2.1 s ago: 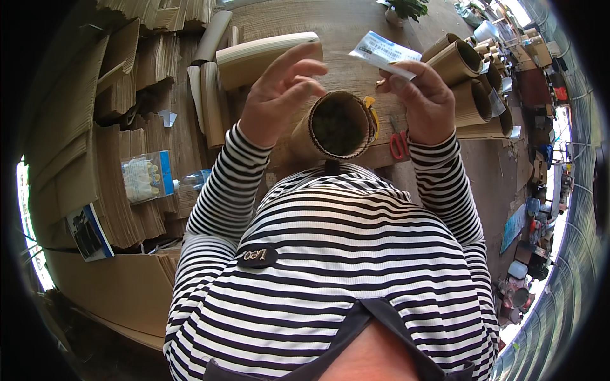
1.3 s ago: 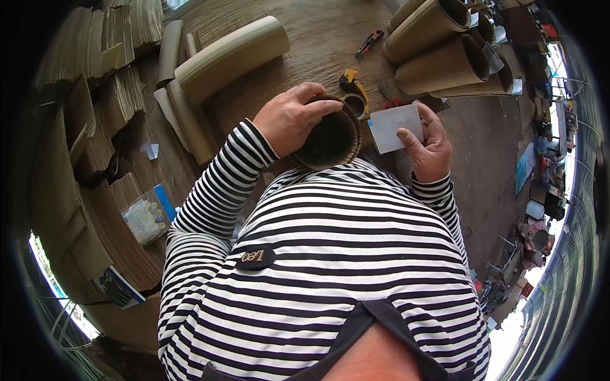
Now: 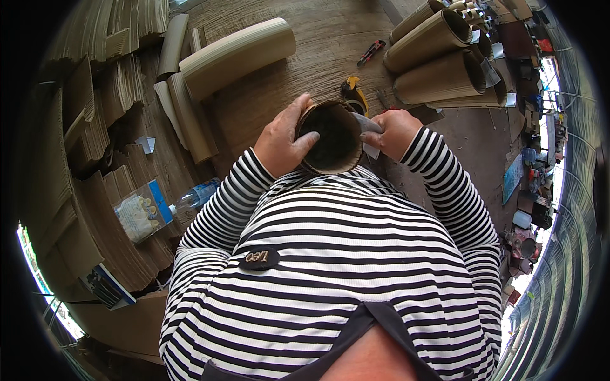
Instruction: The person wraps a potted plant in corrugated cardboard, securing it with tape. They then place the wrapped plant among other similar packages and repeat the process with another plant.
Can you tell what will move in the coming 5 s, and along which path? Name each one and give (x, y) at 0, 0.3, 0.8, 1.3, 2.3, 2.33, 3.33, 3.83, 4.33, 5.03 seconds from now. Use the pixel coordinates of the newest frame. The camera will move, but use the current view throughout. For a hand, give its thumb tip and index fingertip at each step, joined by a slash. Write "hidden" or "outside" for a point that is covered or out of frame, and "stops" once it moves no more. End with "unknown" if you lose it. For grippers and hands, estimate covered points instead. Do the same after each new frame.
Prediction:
cardboard-wrapped plant tube: (329, 139) (296, 113) (319, 108) (407, 110) outside outside outside stops
white shipping label: (368, 131) (333, 97) (372, 88) (469, 96) hidden hidden hidden hidden hidden hidden
corrugated cardboard roll: (236, 57) (236, 57) (236, 57) (236, 57) (236, 57) (236, 57) (236, 57) (259, 55) (264, 37) (275, 31)
left hand: (306, 133)/(308, 95) (274, 95)/(276, 78) (267, 99)/(277, 99) (286, 120)/(289, 116) (301, 168)/(292, 157) (301, 171)/(292, 160) (239, 101)/(230, 99) (194, 66)/(185, 68) (199, 46)/(207, 46) (231, 60)/(226, 54)
right hand: (365, 137)/(371, 135) (372, 109)/(383, 93) (348, 130)/(346, 121) (435, 114)/(439, 114) outside outside (336, 27)/(335, 23) (310, 18)/(311, 23) (324, 23)/(323, 26) (347, 20)/(340, 29)

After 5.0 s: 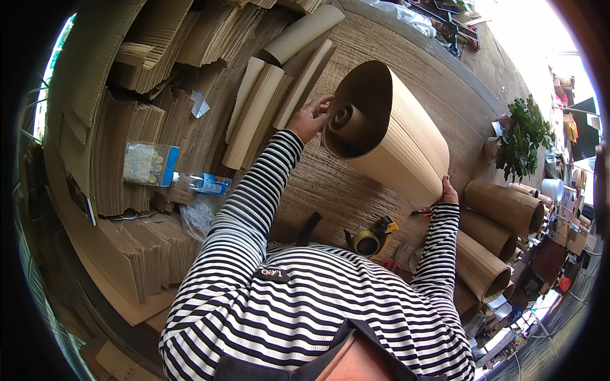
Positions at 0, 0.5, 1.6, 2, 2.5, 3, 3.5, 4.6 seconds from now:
corrugated cardboard roll: (389, 131) (383, 133) (375, 122) (384, 112) (389, 108) (392, 106) (389, 115) (355, 143)
leafy potted plant in plastic bag: (524, 122) (524, 122) (524, 122) (523, 117) (529, 128) (528, 127) (502, 97) (345, 186)
left hand: (331, 114)/(334, 100) (300, 147)/(307, 133) (376, 96)/(380, 77) (379, 97)/(381, 79) (377, 98)/(379, 79) (375, 99)/(378, 80) (375, 98)/(380, 79) (269, 152)/(271, 146)
right hand: (447, 174)/(435, 172) (392, 189)/(403, 151) (350, 203)/(344, 195) (496, 107)/(506, 125) (504, 117)/(514, 134) (505, 117)/(516, 133) (479, 97)/(496, 105) (374, 211)/(377, 179)

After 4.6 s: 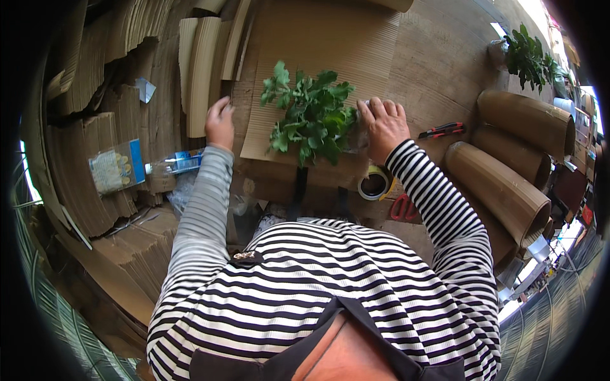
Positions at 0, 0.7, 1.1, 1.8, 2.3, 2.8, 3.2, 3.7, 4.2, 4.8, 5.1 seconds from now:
corrugated cardboard roll: (324, 62) (324, 62) (324, 62) (324, 62) (324, 62) (324, 62) (324, 62) (336, 78) (307, 91) (305, 101) (304, 97)
leafy potted plant in plastic bag: (319, 116) (321, 120) (312, 125) (305, 133) (311, 123) (309, 121) (314, 119) (308, 132) (291, 154) (290, 159) (289, 159)
white shipping label: hidden hidden hidden hidden hidden (297, 158) (209, 129) (215, 116) stops
left hand: (235, 106)/(236, 99) (320, 148)/(325, 146) (328, 174)/(336, 180) (321, 163)/(324, 161) (314, 146)/(322, 140) (282, 158)/(283, 159) (206, 154)/(209, 153) (329, 164)/(330, 161) (320, 172)/(323, 168) (318, 176)/(326, 176) (321, 189)/(318, 171)
right hand: (372, 141)/(366, 101) (360, 121)/(376, 109) (346, 122)/(360, 111) (347, 152)/(361, 117) (347, 121)/(361, 111) (351, 120)/(363, 110) (355, 124)/(372, 108) (350, 141)/(374, 113) (336, 163)/(358, 128) (338, 187)/(342, 142) (335, 184)/(341, 143)

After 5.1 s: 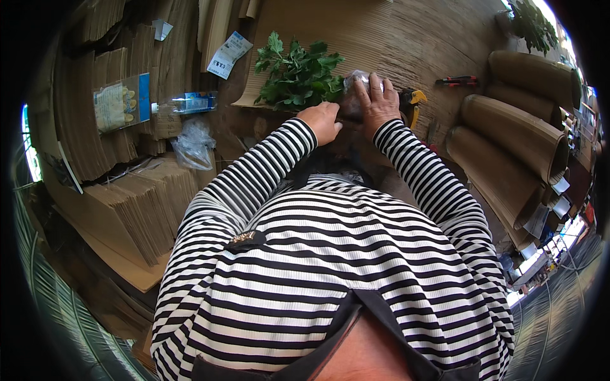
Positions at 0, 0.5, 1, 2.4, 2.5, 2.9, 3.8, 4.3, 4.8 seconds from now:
leafy potted plant in plastic bag: (309, 78) (312, 78) (309, 73) (308, 75) (308, 76) (308, 76) (319, 50) (320, 47) (322, 44)
left hand: (339, 125)/(334, 110) (321, 122)/(321, 103) (327, 96)/(335, 65) (320, 104)/(324, 94) (319, 105)/(326, 94) (324, 107)/(324, 103) (344, 83)/(357, 61) (346, 77)/(358, 58) (345, 69)/(346, 61)
right hand: (352, 124)/(359, 79) (357, 119)/(353, 77) (355, 117)/(352, 77) (356, 117)/(353, 76) (356, 117)/(353, 76) (354, 118)/(353, 76) (359, 82)/(352, 44) (376, 94)/(376, 44) (378, 88)/(372, 46)

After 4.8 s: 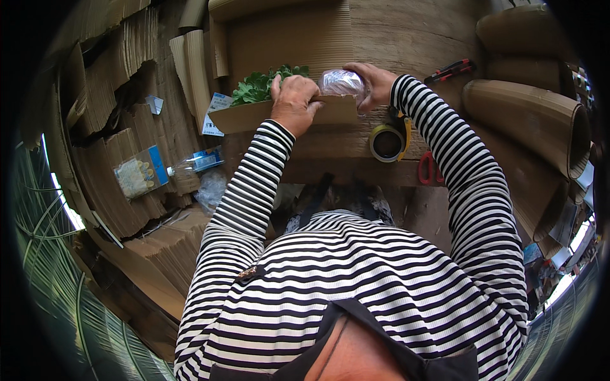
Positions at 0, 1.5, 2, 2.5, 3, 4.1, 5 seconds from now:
corrugated cardboard roll: (284, 62) (284, 76) (283, 76) (289, 61) (281, 53) (290, 29) (310, 56)
leafy potted plant in plastic bag: (291, 84) hidden hidden hidden hidden (350, 19) hidden
left hand: (320, 102)/(316, 94) (298, 52)/(295, 45) (320, 60)/(313, 47) (301, 38)/(298, 39) (326, 74)/(327, 33) (312, 35)/(317, 5) (340, 83)/(351, 38)
right hand: (361, 110)/(345, 66) (349, 84)/(337, 50) (345, 73)/(332, 49) (343, 80)/(332, 29) (348, 66)/(332, 43) (332, 36)/(364, 29) (381, 50)/(378, 44)

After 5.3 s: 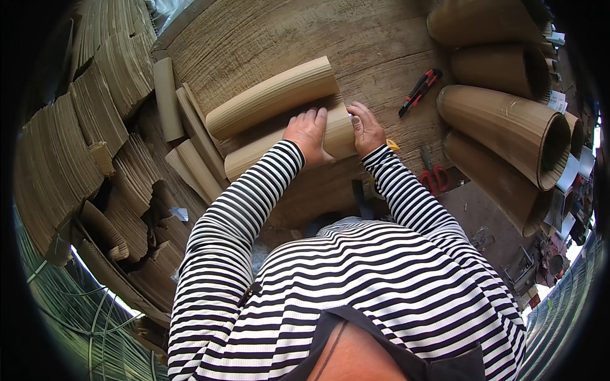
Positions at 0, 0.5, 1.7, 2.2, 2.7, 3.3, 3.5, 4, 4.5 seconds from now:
corrugated cardboard roll: (294, 145) (291, 138) (269, 88) (272, 80) (298, 123) (297, 116) (303, 120) (304, 128) (304, 126)
leafy potted plant in plastic bag: hidden (347, 105) hidden (329, 54) (363, 110) (365, 110) (366, 110) (368, 120) (370, 118)
left hand: (330, 157)/(322, 108) (325, 144)/(320, 103) (301, 95)/(293, 49) (296, 89)/(289, 46) (333, 148)/(330, 98) (326, 122)/(329, 83) (330, 136)/(331, 87) (333, 147)/(339, 95) (334, 144)/(341, 93)
right hand: (354, 116)/(350, 107) (338, 146)/(322, 124) (322, 92)/(309, 47) (317, 81)/(331, 61) (353, 133)/(339, 118) (349, 131)/(342, 87) (359, 101)/(360, 84) (358, 80)/(355, 73) (356, 78)/(354, 71)

